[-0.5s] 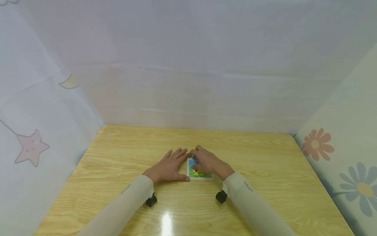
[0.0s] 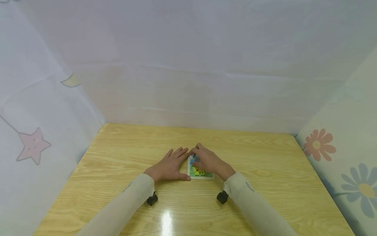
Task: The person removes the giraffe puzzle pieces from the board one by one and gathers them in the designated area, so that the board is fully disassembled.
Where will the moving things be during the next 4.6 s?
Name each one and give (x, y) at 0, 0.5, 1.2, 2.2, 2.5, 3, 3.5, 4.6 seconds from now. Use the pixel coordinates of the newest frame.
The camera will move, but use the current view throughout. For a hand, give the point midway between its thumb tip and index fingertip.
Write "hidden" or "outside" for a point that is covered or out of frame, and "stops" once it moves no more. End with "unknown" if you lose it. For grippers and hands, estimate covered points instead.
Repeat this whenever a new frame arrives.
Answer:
blue and white sky puzzle piece: (193, 158) (195, 159) (216, 153) (219, 154) stops
right hand: (186, 159) (189, 157) (210, 151) (212, 150) (210, 149) (201, 156) (192, 161) (191, 159)

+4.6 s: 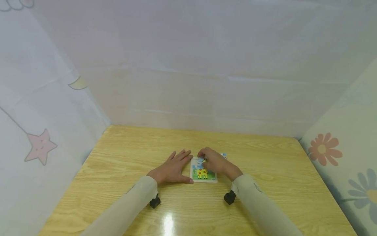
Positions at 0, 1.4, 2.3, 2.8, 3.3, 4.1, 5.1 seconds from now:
giraffe head puzzle piece: (203, 161) (204, 160) (207, 157) (227, 154) (232, 156) hidden (234, 156)
right hand: (194, 161) (196, 162) (202, 155) (223, 152) (228, 154) (209, 161) (205, 165)

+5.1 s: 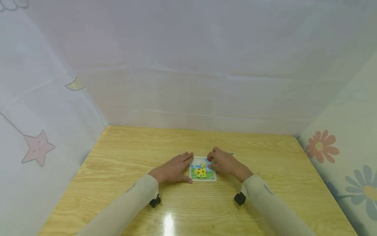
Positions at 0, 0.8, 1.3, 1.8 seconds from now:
blue puzzle piece with red sun: (209, 161) (210, 160) (221, 153) (235, 151)
right hand: (203, 164) (206, 158) (217, 153) (231, 150)

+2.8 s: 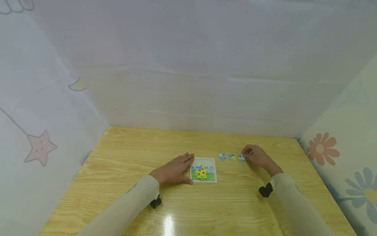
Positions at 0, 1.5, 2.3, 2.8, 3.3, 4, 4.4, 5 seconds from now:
blue-green puzzle piece with yellow corner: (196, 170) (196, 170) (197, 169) (197, 169) (202, 163) (218, 166) (226, 168) (225, 169)
right hand: (238, 155) (194, 171) (193, 169) (193, 168) (199, 162) (216, 164) (223, 167) (223, 167)

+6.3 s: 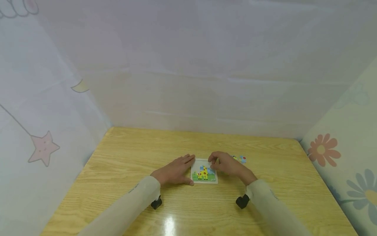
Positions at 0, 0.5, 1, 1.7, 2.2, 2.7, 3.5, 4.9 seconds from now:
yellow giraffe body puzzle piece: (204, 171) (204, 171) (203, 170) (204, 169) (204, 170) (204, 170) (205, 168) (227, 167)
right hand: (205, 165) (199, 168) (198, 170) (197, 168) (198, 169) (198, 169) (198, 169) (220, 162)

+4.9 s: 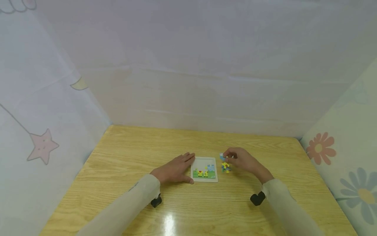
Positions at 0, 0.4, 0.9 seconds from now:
yellow giraffe body puzzle piece: (226, 165) (233, 167) (236, 170)
right hand: (220, 160) (227, 163) (230, 166)

